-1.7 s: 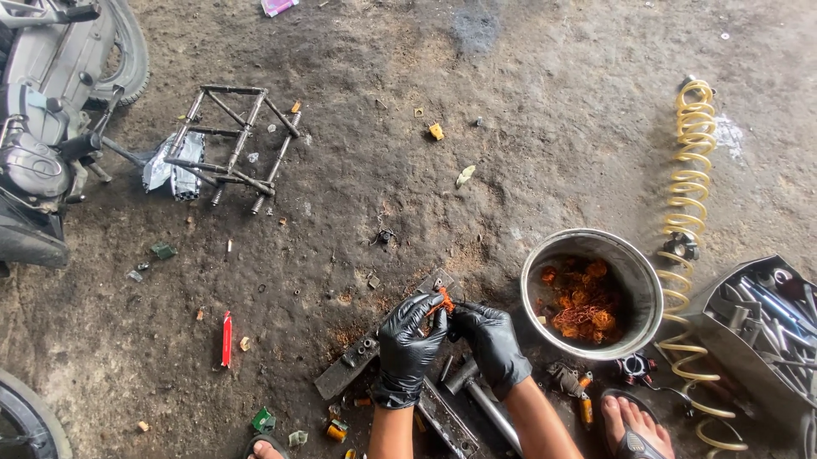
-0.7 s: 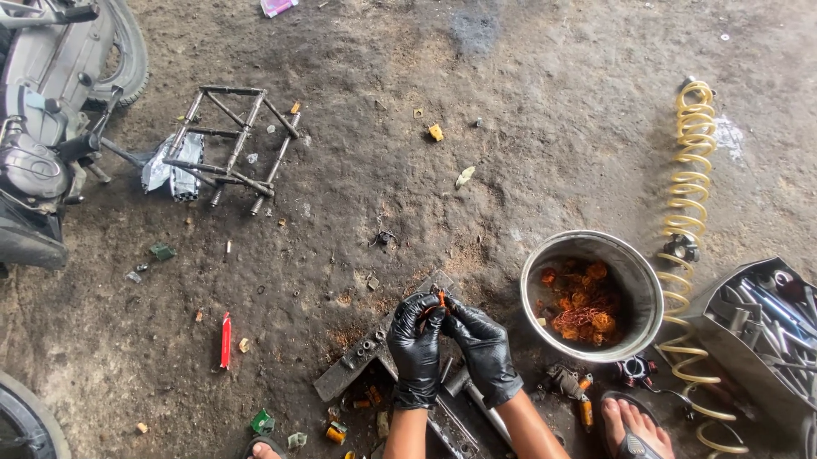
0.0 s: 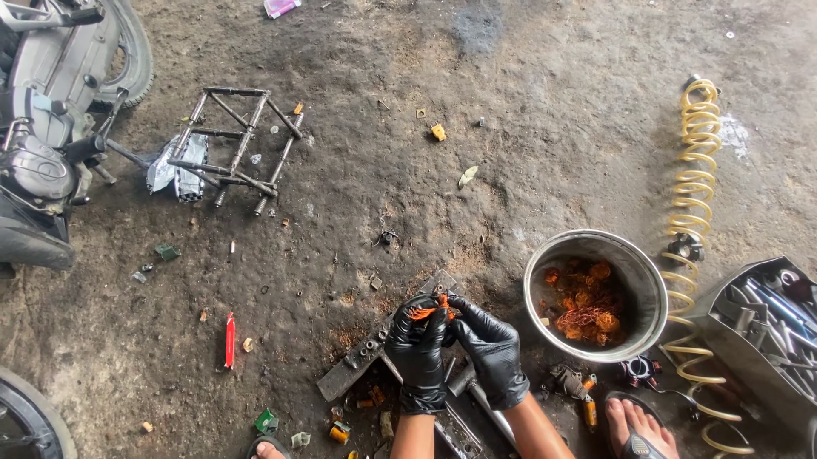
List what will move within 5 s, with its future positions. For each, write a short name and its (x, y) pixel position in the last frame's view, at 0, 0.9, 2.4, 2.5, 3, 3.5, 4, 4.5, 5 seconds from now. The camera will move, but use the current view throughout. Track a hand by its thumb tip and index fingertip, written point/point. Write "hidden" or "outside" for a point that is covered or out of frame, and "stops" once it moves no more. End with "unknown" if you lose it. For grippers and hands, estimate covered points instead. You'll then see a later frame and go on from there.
left hand: (441, 313)/(431, 301) (436, 308)/(433, 299) (435, 309)/(431, 301) (431, 308)/(428, 301) (433, 316)/(429, 304) (435, 312)/(436, 305) (430, 307)/(431, 298) (425, 307)/(426, 295) (432, 317)/(430, 302)

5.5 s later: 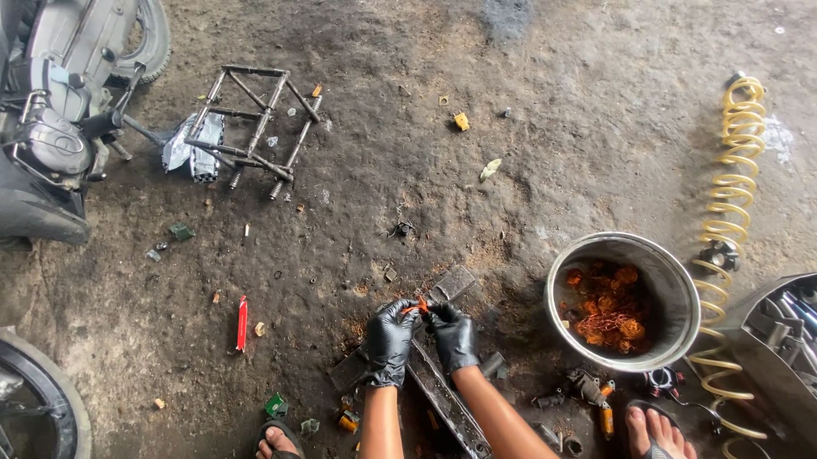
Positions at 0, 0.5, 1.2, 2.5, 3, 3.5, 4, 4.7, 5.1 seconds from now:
steel hammer: (493, 372) (493, 372) (513, 410) (489, 303) (468, 292) (424, 268) (424, 280) (427, 278) (434, 290)
short metal punch: hidden hidden (438, 325) (410, 303) (412, 302) (411, 301) hidden hidden hidden
left hand: (415, 311)/(411, 301) (406, 309)/(398, 284) (470, 336)/(460, 341) (415, 304)/(414, 300) (414, 306)/(412, 296) (414, 306)/(411, 296) (419, 306)/(412, 297) (417, 307)/(417, 304) (418, 310)/(418, 304)
right hand: (425, 315)/(425, 308) (416, 324)/(419, 327) (496, 380)/(506, 373) (485, 326)/(480, 315) (465, 334)/(468, 321) (439, 309)/(435, 305) (446, 334)/(447, 316) (447, 336)/(448, 320) (452, 329)/(452, 330)

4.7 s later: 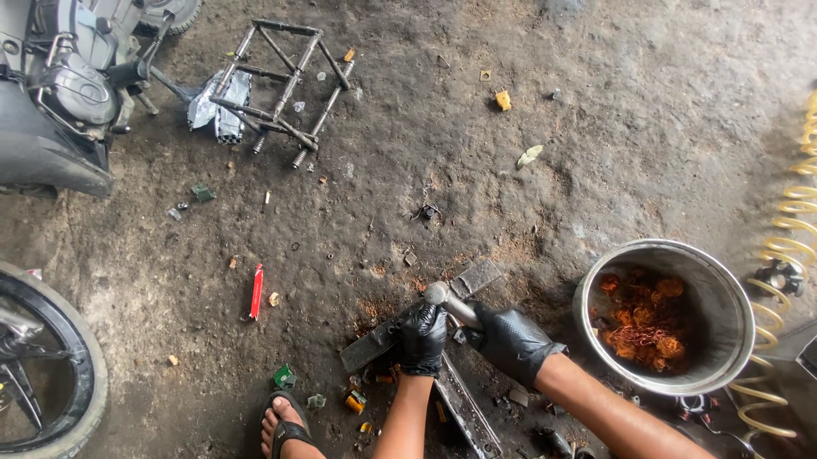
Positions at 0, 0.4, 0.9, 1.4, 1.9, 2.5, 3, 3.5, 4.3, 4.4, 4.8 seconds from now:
steel hammer: (461, 312) (464, 315) (476, 296) (462, 303) (462, 310) (465, 308) (467, 305) (480, 291) (461, 306) (458, 309) (462, 300)
right hand: (466, 335)/(470, 318) (473, 328)/(473, 329) (481, 312)/(480, 307) (469, 326)/(472, 310) (471, 332)/(465, 312) (470, 331)/(463, 315) (481, 310)/(471, 314) (477, 313)/(480, 304) (469, 328)/(461, 314) (469, 336)/(464, 321) (473, 326)/(471, 317)

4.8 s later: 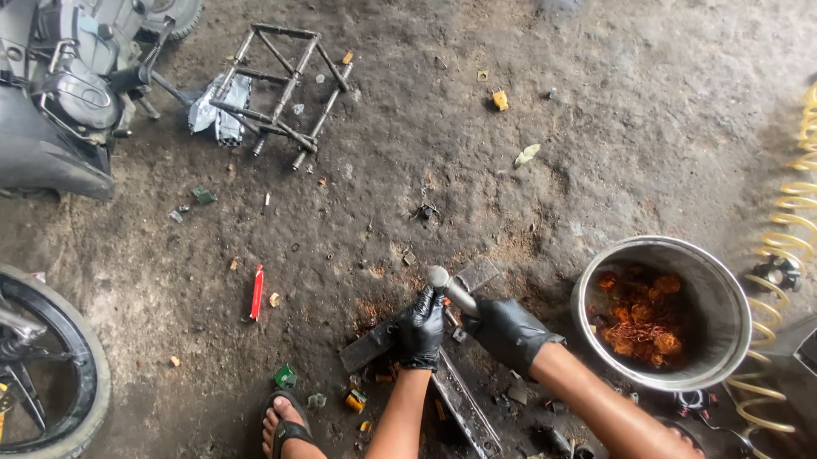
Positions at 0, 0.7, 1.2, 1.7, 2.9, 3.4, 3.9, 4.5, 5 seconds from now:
steel hammer: (461, 298) (463, 294) (453, 289) (447, 290) (468, 292) (462, 298) (462, 304) (460, 303) (455, 303)
left hand: (439, 297)/(437, 291) (433, 292)/(429, 282) (432, 291)/(426, 278) (432, 294)/(426, 283) (425, 293)/(425, 286) (434, 299)/(430, 293) stops
right hand: (472, 324)/(470, 315) (470, 308)/(464, 312) (461, 311)/(464, 304) (455, 311)/(461, 318) (478, 293)/(476, 302) (466, 322)/(472, 323) (471, 328)/(470, 319) (471, 316)/(463, 319) (461, 325)/(464, 315)

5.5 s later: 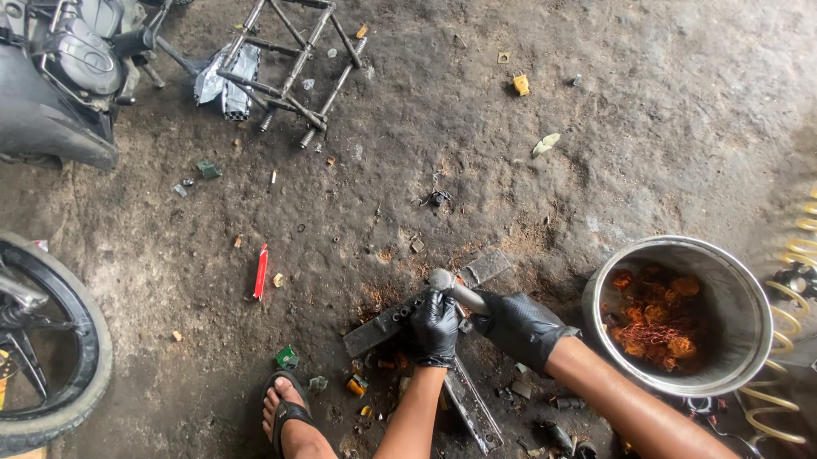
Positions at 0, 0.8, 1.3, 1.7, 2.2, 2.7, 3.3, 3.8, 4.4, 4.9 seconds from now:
steel hammer: (467, 298) (459, 311) (464, 308) (496, 301) (501, 290) (482, 312) (490, 324) (505, 301) (492, 306) (513, 312)
right hand: (478, 326)/(472, 310) (479, 334)/(483, 319) (473, 327)/(476, 311) (484, 315)/(489, 308) (490, 311)/(493, 305) (485, 329)/(486, 321) (483, 336)/(480, 316) (490, 315)/(492, 307) (487, 317)/(486, 315) (502, 320)/(507, 315)

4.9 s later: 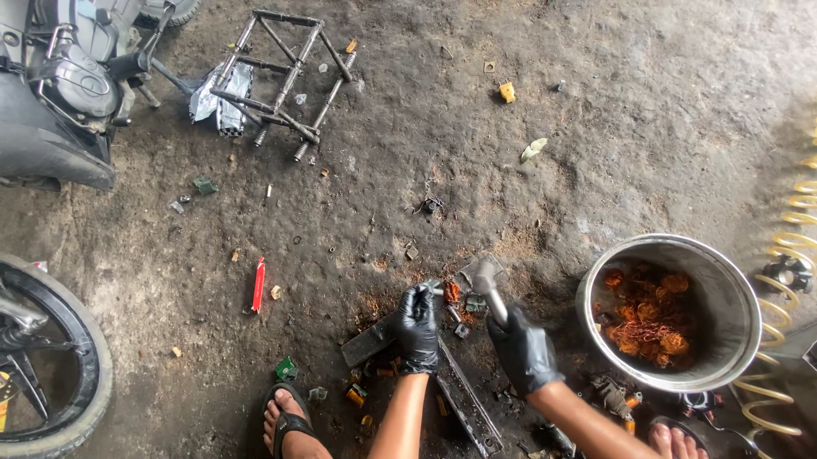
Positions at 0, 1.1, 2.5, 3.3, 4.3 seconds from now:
small copper wire coil piece: (451, 292) (448, 296) (461, 303) (471, 303) (475, 299)
steel hammer: (497, 306) (544, 354) stops
left hand: (433, 293)/(434, 286) (440, 298)/(437, 289) (444, 301)/(446, 287) (463, 298)/(461, 285) (466, 302)/(467, 288)
right hand: (495, 321)/(500, 316) (449, 310)/(454, 299) (473, 318)/(465, 298) (468, 316)/(475, 295) (482, 316)/(482, 295)

